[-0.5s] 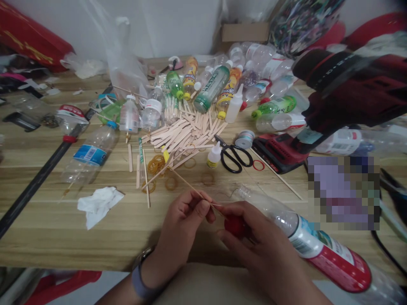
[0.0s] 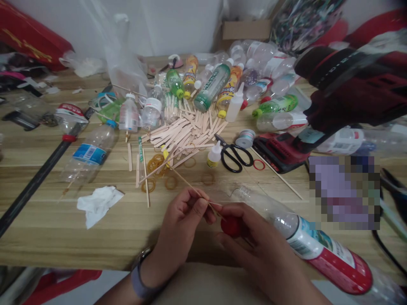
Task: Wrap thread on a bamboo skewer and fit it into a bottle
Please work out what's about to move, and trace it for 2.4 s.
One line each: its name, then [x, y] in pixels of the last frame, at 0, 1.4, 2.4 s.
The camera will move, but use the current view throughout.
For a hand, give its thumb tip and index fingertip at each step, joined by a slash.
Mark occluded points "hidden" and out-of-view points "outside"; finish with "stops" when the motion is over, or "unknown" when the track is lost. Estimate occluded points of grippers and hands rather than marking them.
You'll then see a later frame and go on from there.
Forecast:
red bottle cap: [231, 225] [305, 240] [248, 230]
thin bamboo skewer: [194, 189] [181, 177] [187, 186]
left hand: [210, 197]/[208, 204] [190, 179]/[186, 175] [239, 219]/[261, 231]
right hand: [224, 230]/[216, 216] [290, 249]/[285, 225] [238, 235]/[244, 206]

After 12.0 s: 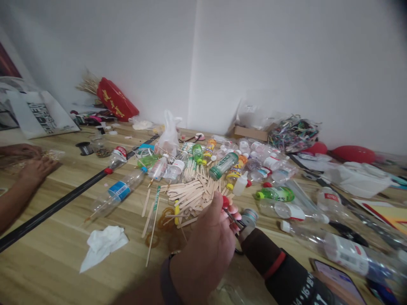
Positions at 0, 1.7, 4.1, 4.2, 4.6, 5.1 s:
red bottle cap: hidden hidden [206, 235] [208, 247] [190, 271] [172, 288]
red and black cordless drill: hidden hidden [351, 232] [340, 227] [327, 225] [318, 219]

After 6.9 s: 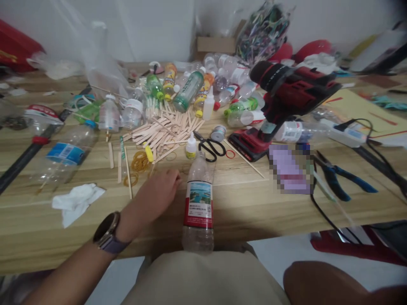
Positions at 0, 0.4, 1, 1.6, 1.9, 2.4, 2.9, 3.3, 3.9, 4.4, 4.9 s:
clear bottle with red and white label: [199, 203] [199, 203] [193, 203] [178, 197] [147, 192] [152, 189] [151, 193] [140, 189] [150, 180] [155, 181] [188, 197]
thin thread: hidden hidden hidden hidden [209, 174] [221, 169] [218, 172] [215, 175] [214, 179] [189, 181] [192, 180]
left hand: [176, 178]/[176, 185] [172, 184]/[178, 186] [197, 186]/[190, 170] [190, 191]/[181, 166] [155, 185]/[144, 160] [163, 177]/[152, 162] [163, 178]/[151, 163] [149, 180]/[133, 161] [156, 181]/[144, 156] [159, 177]/[139, 151] [195, 175]/[184, 163]

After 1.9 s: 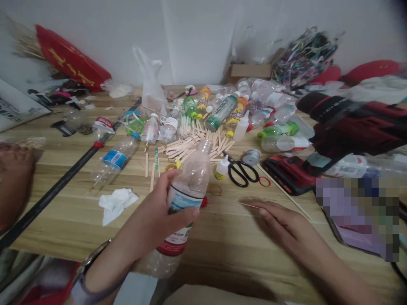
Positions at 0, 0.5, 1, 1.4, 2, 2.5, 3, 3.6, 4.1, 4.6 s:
clear bottle with red and white label: [181, 210] [184, 207] [182, 211] [171, 202] [181, 196] [187, 198] [220, 225] [188, 201] [194, 194] [195, 196]
thin thread: [247, 204] [258, 201] [254, 205] [251, 208] [246, 209] [220, 206] [224, 206] [228, 205] [225, 231] hidden
left hand: [194, 206]/[181, 177] [198, 198]/[186, 179] [198, 199]/[185, 179] [182, 196]/[167, 174] [189, 199]/[179, 172] [195, 197]/[177, 167] [233, 203]/[218, 185] [198, 192]/[180, 171] [204, 197]/[202, 187] [239, 202]/[246, 203]
right hand: [258, 210]/[244, 205] [268, 219]/[254, 214] [214, 241]/[198, 207] [246, 224]/[230, 219] [230, 228]/[233, 239] [206, 226]/[190, 224] [240, 209]/[230, 209] [237, 214]/[231, 220] [227, 244]/[223, 250] [222, 258]/[220, 258]

